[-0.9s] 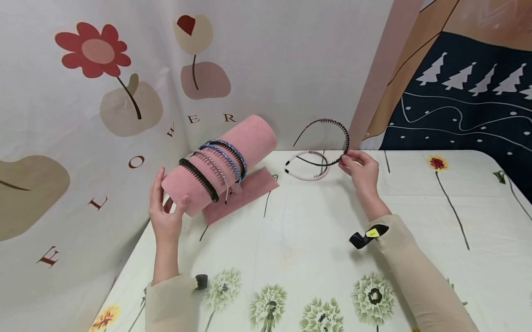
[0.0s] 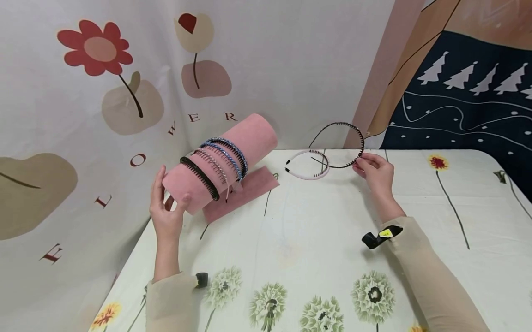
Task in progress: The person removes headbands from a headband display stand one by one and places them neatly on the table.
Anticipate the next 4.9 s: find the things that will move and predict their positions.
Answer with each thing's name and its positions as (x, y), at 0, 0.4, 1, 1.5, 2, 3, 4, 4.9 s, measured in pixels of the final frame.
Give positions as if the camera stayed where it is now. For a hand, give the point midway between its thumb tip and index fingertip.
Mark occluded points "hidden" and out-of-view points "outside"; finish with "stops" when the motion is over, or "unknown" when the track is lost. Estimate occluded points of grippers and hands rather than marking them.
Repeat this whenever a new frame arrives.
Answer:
black toothed headband with pink beads: (338, 145) (344, 148) (351, 153) (355, 157) (357, 160) (359, 164) stops
right hand: (353, 157) (359, 160) (367, 164) (370, 167) (370, 169) (373, 173) stops

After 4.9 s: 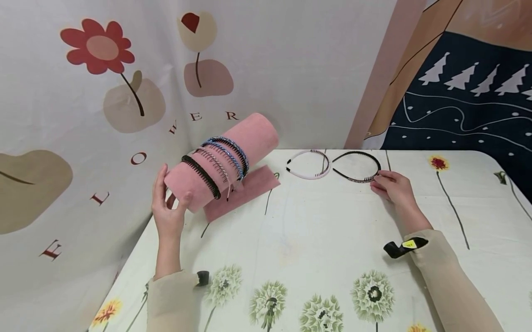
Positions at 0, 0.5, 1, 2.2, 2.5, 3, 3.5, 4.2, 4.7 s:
right hand: (371, 174) (368, 173) (360, 172) (333, 171) (326, 170) (312, 167) (295, 165) (270, 163) (255, 161)

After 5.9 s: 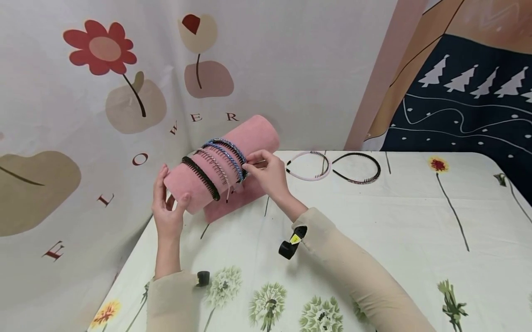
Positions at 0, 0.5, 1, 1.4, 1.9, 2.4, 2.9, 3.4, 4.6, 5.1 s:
black toothed headband with blue beads: (234, 151) (236, 152) (240, 155) (243, 156) (246, 156) (248, 156) (250, 155) (249, 155) (257, 151) (276, 146)
left hand: (168, 181) (168, 181) (168, 180) (168, 180) (168, 180) (168, 180) (175, 171) (204, 146) (218, 145) (209, 147)
right hand: (238, 163) (240, 164) (249, 166) (253, 167) (258, 165) (263, 162) (264, 163) (264, 163) (276, 157) (297, 153)

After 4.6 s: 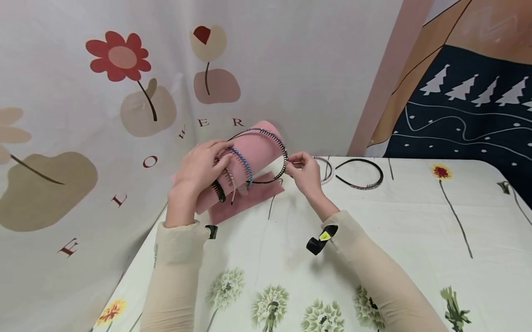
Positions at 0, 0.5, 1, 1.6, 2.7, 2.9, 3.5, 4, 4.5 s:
black toothed headband with blue beads: (262, 155) (280, 151) (304, 150) (328, 148) (353, 147) (356, 146) (364, 146) (373, 145) (383, 145)
left hand: (224, 149) (216, 150) (204, 150) (187, 156) (180, 166) stops
right hand: (280, 161) (300, 158) (323, 156) (347, 156) (372, 157) (374, 157) (383, 157) (392, 157) (401, 157)

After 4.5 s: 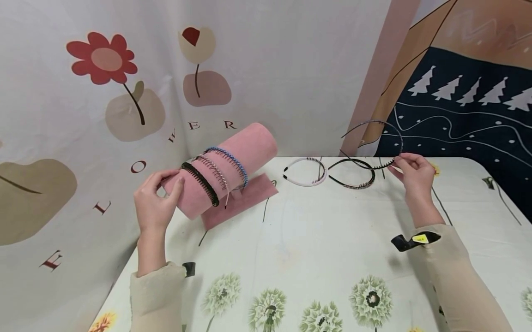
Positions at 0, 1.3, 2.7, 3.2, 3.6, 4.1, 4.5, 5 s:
black toothed headband with blue beads: (374, 145) (397, 155) (407, 174) (404, 175) stops
right hand: (392, 156) (415, 166) (428, 176) (425, 179) (423, 180) (425, 180) (424, 180) (421, 178)

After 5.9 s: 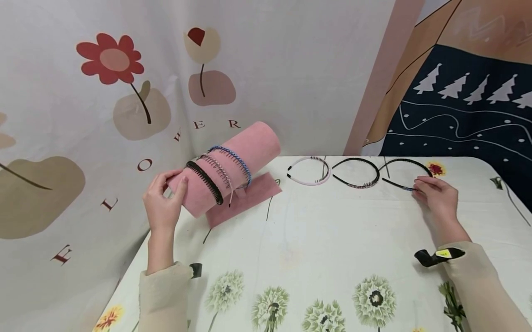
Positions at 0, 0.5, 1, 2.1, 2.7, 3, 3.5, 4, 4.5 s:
right hand: (411, 179) (400, 178) (391, 178) (366, 176) (349, 172) (336, 169) (314, 169) (292, 171) (273, 174)

